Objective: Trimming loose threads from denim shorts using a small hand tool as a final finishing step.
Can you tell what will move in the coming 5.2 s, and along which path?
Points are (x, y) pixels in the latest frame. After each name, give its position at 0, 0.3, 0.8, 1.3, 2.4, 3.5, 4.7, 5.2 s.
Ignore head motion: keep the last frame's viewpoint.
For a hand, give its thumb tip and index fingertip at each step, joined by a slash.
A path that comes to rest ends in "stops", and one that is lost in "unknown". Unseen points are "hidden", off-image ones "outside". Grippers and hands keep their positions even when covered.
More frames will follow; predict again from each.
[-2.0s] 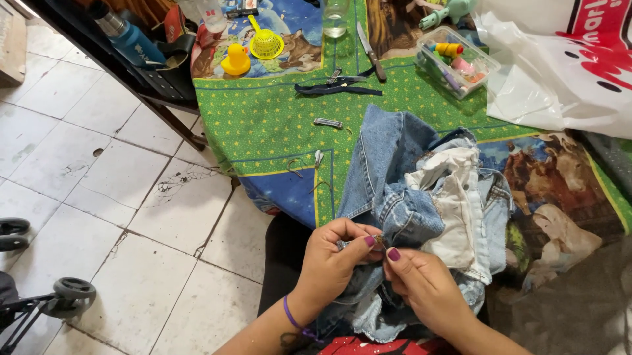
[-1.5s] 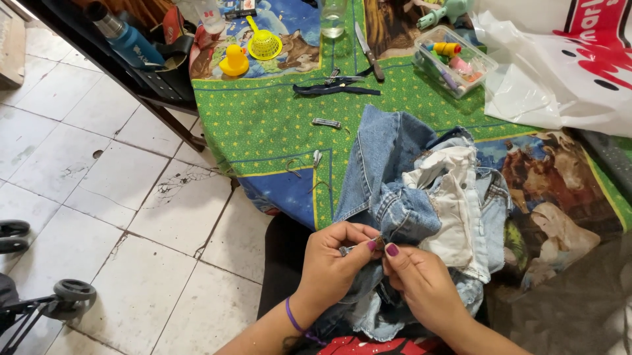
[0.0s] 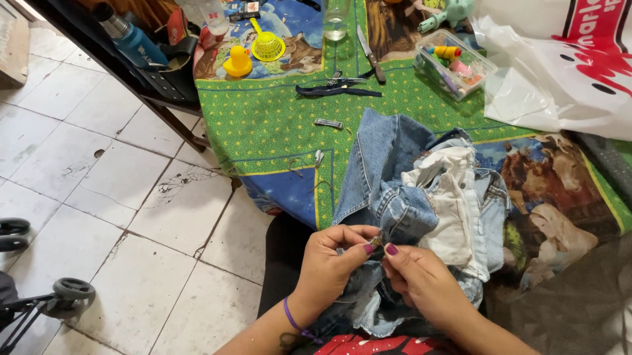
small yellow-handled nippers: hidden hidden (388, 245) (388, 249) (389, 252) (393, 251) (404, 246) (399, 250)
left hand: (370, 247)/(369, 251) (368, 246)/(366, 251) (369, 251)/(366, 254) (373, 252)/(368, 254) (374, 251)/(371, 250) (381, 253)/(382, 249) (376, 248)/(384, 245) (371, 244)/(378, 241)
right hand: (387, 245)/(395, 276) (388, 253)/(398, 283) (389, 254)/(391, 267) (383, 258)/(389, 261) (387, 260)/(387, 264) (389, 260)/(397, 255) (396, 252)/(409, 248) (389, 258)/(402, 250)

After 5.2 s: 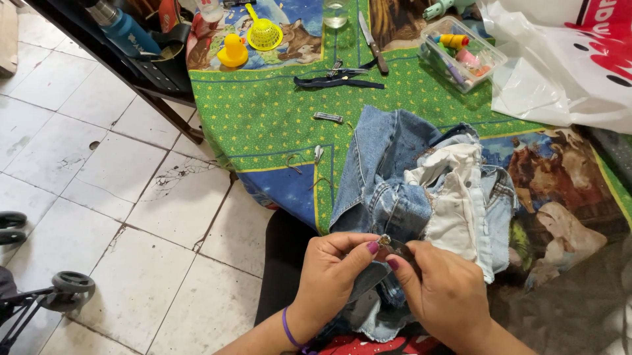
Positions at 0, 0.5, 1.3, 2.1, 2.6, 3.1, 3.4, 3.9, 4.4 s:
small denim strip (belt loop): (382, 243) (384, 247) (384, 249) (380, 248) (385, 255) (382, 248) (383, 251) (386, 261) (379, 250)
small yellow-handled nippers: (404, 251) (403, 253) (397, 255) (402, 276) (409, 279) stops
left hand: (375, 246)/(383, 242) (381, 249)/(385, 251) (378, 251)/(384, 254) (375, 250)/(379, 249) (380, 257)/(383, 257) (378, 252)/(380, 252) (380, 252)/(382, 254) (380, 262)/(385, 263) (378, 252)/(378, 254)
right hand: (394, 260)/(407, 251) (392, 260)/(407, 254) (393, 264)/(401, 267) (395, 256)/(393, 286) (402, 254)/(399, 284) (399, 256)/(398, 288) (401, 255)/(399, 285) (402, 250)/(403, 286) (400, 257)/(398, 288)

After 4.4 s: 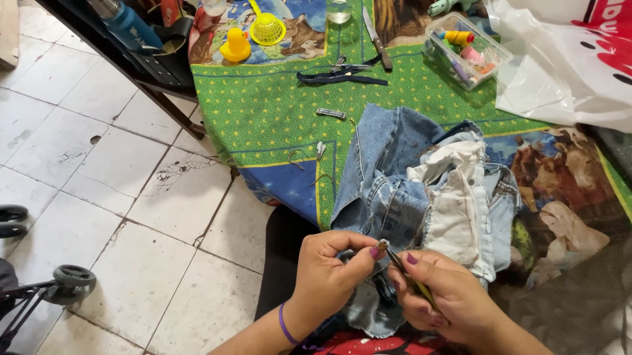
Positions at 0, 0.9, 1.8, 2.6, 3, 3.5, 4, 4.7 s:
small yellow-handled nippers: (412, 279) (411, 279) (410, 278) (408, 279) (411, 280) (409, 280) (410, 279) (427, 266)
left hand: (380, 248)/(381, 250) (374, 241)/(383, 235) (376, 244)/(386, 241) (379, 249)/(385, 256) (382, 254)/(389, 261) (379, 252)/(385, 250) (378, 251)/(383, 248) (378, 256)/(383, 259)
right hand: (402, 254)/(400, 285) (401, 253)/(399, 284) (401, 251)/(394, 280) (399, 253)/(398, 285) (398, 253)/(403, 286) (400, 251)/(399, 286) (401, 252)/(399, 284) (422, 237)/(420, 273)

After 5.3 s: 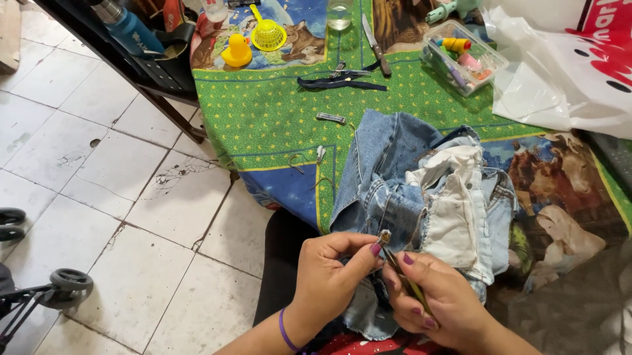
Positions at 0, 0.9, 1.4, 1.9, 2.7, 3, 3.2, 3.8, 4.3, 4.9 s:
left hand: (378, 247)/(381, 246) (387, 249)/(388, 251) (378, 245)/(380, 239) (380, 246)/(380, 235) (389, 254)/(389, 254) (383, 250)/(382, 242) (382, 249)/(372, 255) (381, 251)/(384, 231) (376, 250)/(384, 232) (378, 255)/(386, 234)
right hand: (400, 253)/(394, 285) (404, 244)/(395, 278) (408, 248)/(400, 281) (401, 247)/(393, 281) (404, 245)/(400, 282) (411, 245)/(401, 280) (408, 248)/(397, 280) stops

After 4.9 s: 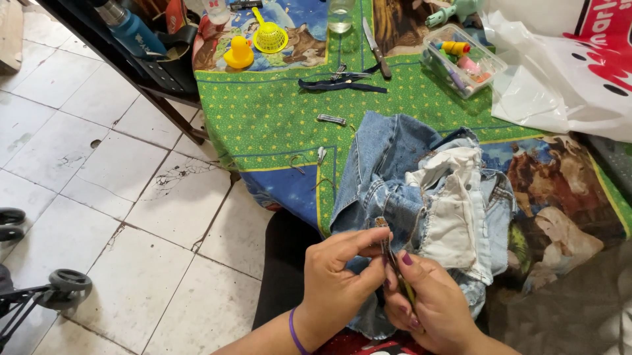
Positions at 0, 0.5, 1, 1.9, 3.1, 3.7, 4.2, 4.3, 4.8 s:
small denim strip (belt loop): (384, 243) (386, 242) (383, 242) (394, 260) (378, 233) stops
small yellow-handled nippers: (404, 281) (409, 277) (406, 280) (417, 272) (407, 282) stops
left hand: (380, 256)/(388, 234) (380, 256)/(387, 231) (379, 253)/(383, 228) (387, 271)/(395, 240) (376, 256)/(372, 213) (377, 257)/(373, 211) (378, 262)/(379, 214) (378, 261)/(379, 216) (374, 258)/(375, 213)
right hand: (404, 251)/(392, 284) (407, 243)/(401, 283) (404, 247)/(394, 285) (416, 240)/(410, 280) (398, 249)/(396, 289) (399, 250)/(395, 289) (404, 248)/(392, 288) (406, 251)/(392, 288) (404, 253)/(397, 293)

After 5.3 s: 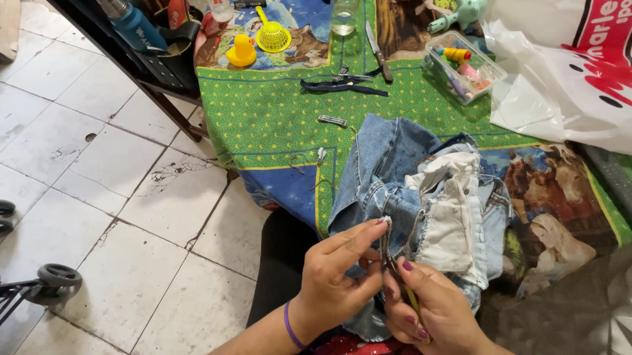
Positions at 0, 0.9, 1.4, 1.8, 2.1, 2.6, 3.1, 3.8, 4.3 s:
small denim strip (belt loop): (384, 244) (384, 245) (384, 249) (393, 254) (389, 250) (386, 249) (383, 256) (385, 256) (390, 266)
small yellow-handled nippers: (406, 288) (408, 291) (406, 286) (420, 276) (415, 276) (422, 257) (410, 262) (405, 272) (412, 253)
left hand: (377, 261)/(384, 228) (377, 263)/(381, 224) (378, 264)/(385, 233) (375, 267)/(385, 229) (370, 268)/(384, 228) (381, 270)/(375, 239) (378, 251)/(381, 253) (381, 257)/(379, 263) (389, 264)/(386, 274)
right hand: (400, 255)/(392, 292) (403, 257)/(396, 296) (404, 253)/(393, 291) (420, 246)/(404, 284) (413, 244)/(400, 280) (400, 256)/(396, 248) (388, 260)/(388, 263) (389, 263)/(394, 252) (396, 256)/(393, 264)

